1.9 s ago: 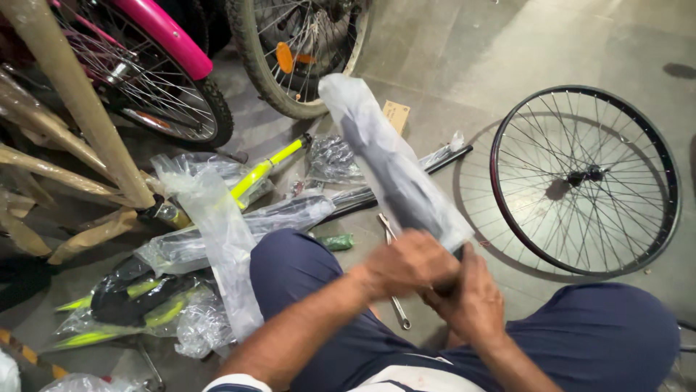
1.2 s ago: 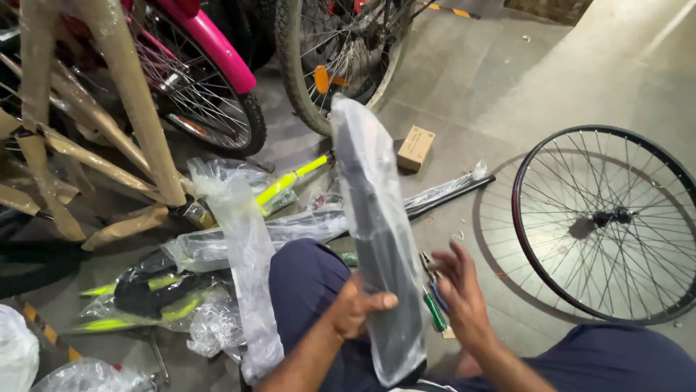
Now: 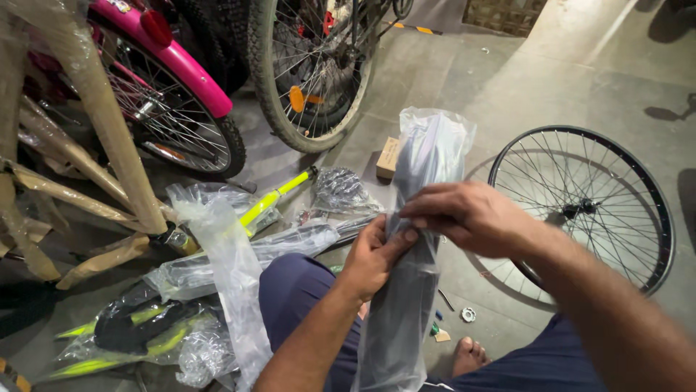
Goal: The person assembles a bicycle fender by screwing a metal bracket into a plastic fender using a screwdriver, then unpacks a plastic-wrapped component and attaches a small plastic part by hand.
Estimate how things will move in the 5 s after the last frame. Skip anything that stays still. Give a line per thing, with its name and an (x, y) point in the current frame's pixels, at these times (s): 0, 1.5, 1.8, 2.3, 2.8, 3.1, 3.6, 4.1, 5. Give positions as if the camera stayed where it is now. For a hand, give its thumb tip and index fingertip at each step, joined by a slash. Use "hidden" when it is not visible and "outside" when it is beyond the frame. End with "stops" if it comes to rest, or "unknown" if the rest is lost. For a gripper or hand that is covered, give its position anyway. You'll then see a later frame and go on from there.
plastic-wrapped black fender: (411, 253) (405, 257) (397, 243) (359, 237) (287, 222) (296, 221) (281, 201) (284, 213) (87, 302)
left hand: (413, 231)/(416, 222) (414, 242)/(421, 226) (398, 252)/(394, 208) (356, 206)/(358, 195) (233, 175)/(237, 169) (233, 182)/(235, 176) (234, 181)/(236, 171) (217, 185)/(220, 178) outside/(1, 268)
right hand: (421, 217)/(406, 203) (418, 223)/(411, 216) (421, 244)/(427, 195) (369, 352)/(373, 318) (397, 313)/(400, 275) (416, 277)/(414, 271) (421, 269)/(427, 252) (403, 287)/(400, 244) (432, 287)/(427, 276)

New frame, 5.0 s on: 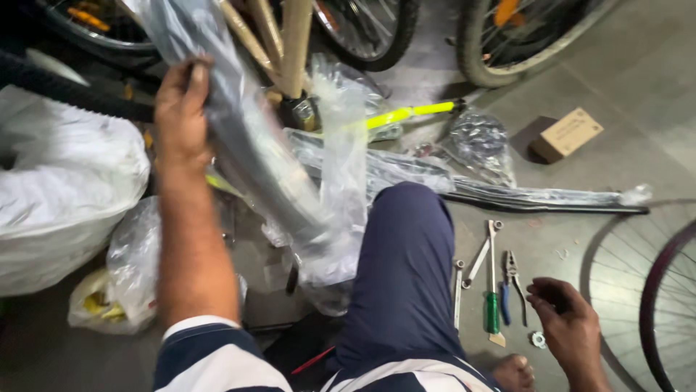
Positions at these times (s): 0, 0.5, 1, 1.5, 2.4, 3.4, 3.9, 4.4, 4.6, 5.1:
plastic-wrapped black fender: (237, 125) (226, 247) (239, 238) stops
long clear plastic sleeve: (343, 163) (343, 163) (348, 166) (406, 176) (511, 187) (468, 222) (461, 224) (472, 227) stops
black fender with red stripe: (304, 348) (304, 348) (304, 348) (304, 348) (304, 348) hidden hidden outside outside (641, 218)
left hand: (203, 71)/(206, 61) (216, 222)/(212, 212) (347, 172)/(333, 155) (379, 170)/(384, 147) (327, 199)/(320, 184) unknown
right hand: (536, 297)/(537, 282) (502, 292)/(502, 281) (496, 273)/(504, 258) (417, 245)/(451, 193) (551, 280)/(551, 289) (478, 314)/(504, 280) (485, 301)/(508, 269) (556, 255)/(597, 216) (679, 287)/outside (660, 357)/(661, 341)

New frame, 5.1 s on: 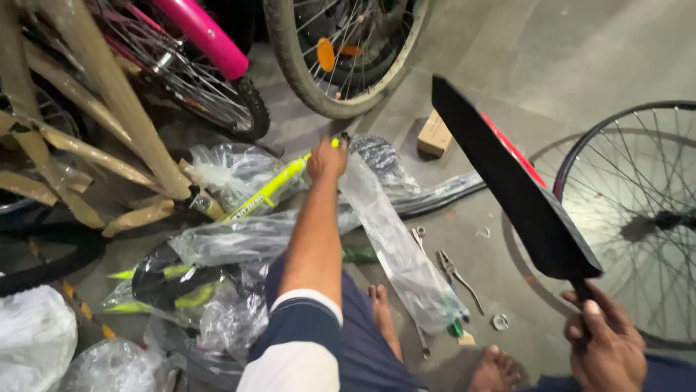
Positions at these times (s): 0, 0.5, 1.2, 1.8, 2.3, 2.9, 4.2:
long clear plastic sleeve: (397, 248) (397, 248) (419, 143) (423, 168) (423, 211) (501, 311) (493, 336)
black fender with red stripe: (513, 185) (491, 189) (647, 188) (583, 301) (553, 324) (504, 364) (489, 354)
left hand: (345, 142)/(329, 140) (342, 183)/(335, 178) (418, 104)/(421, 92) (416, 186)/(421, 155) (455, 255)/(485, 212) (485, 320)/(520, 266) (444, 340)/(447, 327)
right hand: (586, 306)/(583, 288) (574, 293)/(569, 275) (627, 340)/(642, 316) outside/(657, 373) unknown

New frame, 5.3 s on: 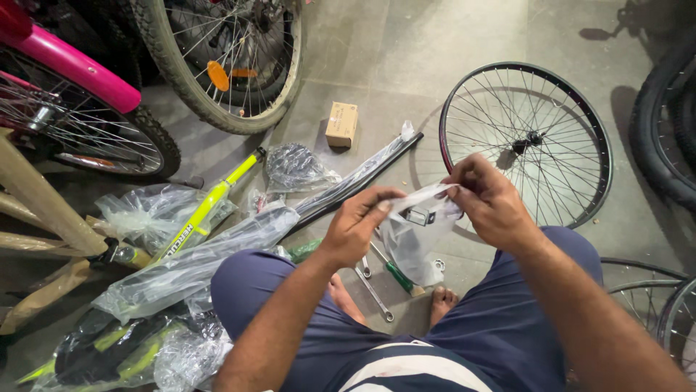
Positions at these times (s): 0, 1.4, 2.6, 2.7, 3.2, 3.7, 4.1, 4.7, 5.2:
long clear plastic sleeve: (419, 234) (397, 242) (325, 260) (357, 274) (353, 291) (331, 279) (351, 279) (334, 265) (336, 262)
black fender with red stripe: (416, 226) (392, 242) (323, 279) (350, 285) (341, 299) (329, 289) (331, 297) (328, 266) (320, 248)
left hand: (396, 210)/(407, 196) (369, 244)/(362, 229) (321, 239)/(310, 254) (314, 234)/(314, 253) (330, 271)/(335, 287) (324, 248)/(326, 269) (340, 266)/(350, 279) (334, 273)/(324, 270) (325, 262)/(319, 264)
right hand: (455, 190)/(450, 187) (424, 221)/(431, 206) (335, 269)/(332, 260) (330, 274)/(326, 262) (354, 287)/(347, 269) (356, 292)/(346, 286) (362, 266)/(359, 258) (333, 246)/(330, 241) (328, 234)/(331, 230)

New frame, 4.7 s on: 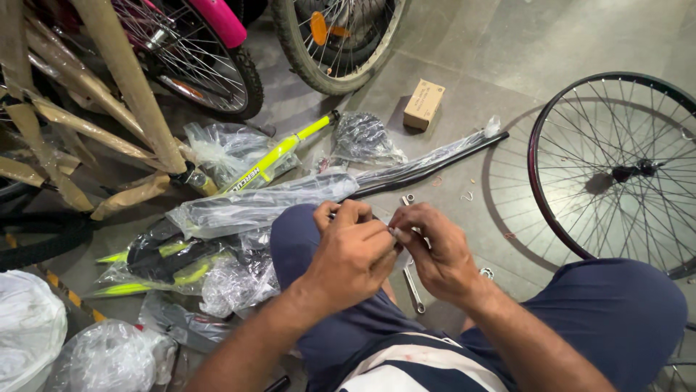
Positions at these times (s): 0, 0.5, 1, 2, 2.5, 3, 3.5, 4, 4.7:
long clear plastic sleeve: (400, 253) (402, 250) (402, 254) (390, 252) (397, 240) (401, 239) (406, 237) (405, 237) (404, 232)
black fender with red stripe: (394, 253) (389, 232) (399, 239) (388, 230) (391, 234) (395, 231) (399, 230) stops
left hand: (398, 261)/(390, 255) (390, 247)/(386, 247) (393, 236)/(391, 229) (389, 230)/(378, 215) (385, 219)/(374, 211) (391, 224)/(377, 214) (398, 225)/(389, 220) (392, 226)/(395, 216) (385, 226)/(382, 219)
right hand: (402, 233)/(402, 227) (400, 221)/(404, 217) (403, 210)/(404, 202) (402, 238)/(401, 219) (410, 239)/(416, 216) (411, 243)/(413, 236) (417, 239)/(426, 217) (421, 226)/(423, 219) (422, 225)/(424, 220)

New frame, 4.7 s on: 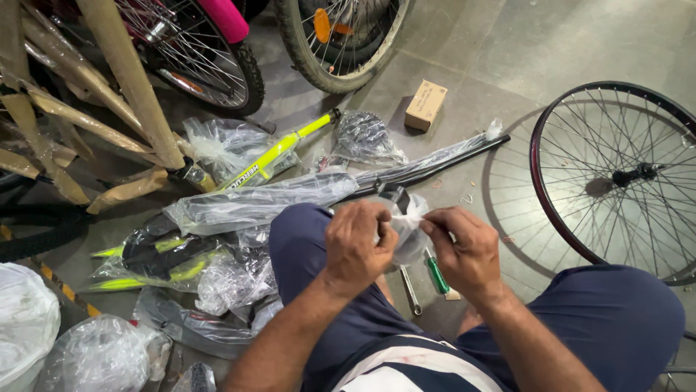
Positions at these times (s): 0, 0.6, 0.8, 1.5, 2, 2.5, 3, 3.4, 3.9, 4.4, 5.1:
long clear plastic sleeve: (406, 231) (404, 233) (402, 235) (386, 231) (417, 240) (426, 259) (436, 261) (438, 263) (444, 279) (442, 268) (428, 284)
black fender with red stripe: (402, 231) (400, 233) (400, 235) (386, 237) (416, 242) (424, 264) (430, 272) (430, 275) (421, 300) (425, 294) (423, 290)
left hand: (387, 225)/(384, 217) (396, 213)/(391, 211) (394, 216)/(383, 217) (385, 221)/(376, 210) (375, 274)/(371, 259) (373, 257)/(371, 263) (394, 286)/(400, 277) (397, 300)/(399, 289) (392, 290)/(398, 277) (388, 296)/(387, 287) (390, 293)/(394, 267)
right hand: (424, 224)/(426, 219) (425, 225)/(429, 222) (429, 219)/(433, 218) (402, 198)/(389, 178) (377, 254)/(373, 261) (380, 281)/(379, 273) (405, 287)/(404, 282) (407, 291)/(406, 289) (411, 292)/(405, 292) (408, 299)/(408, 302) (443, 274)/(439, 268)

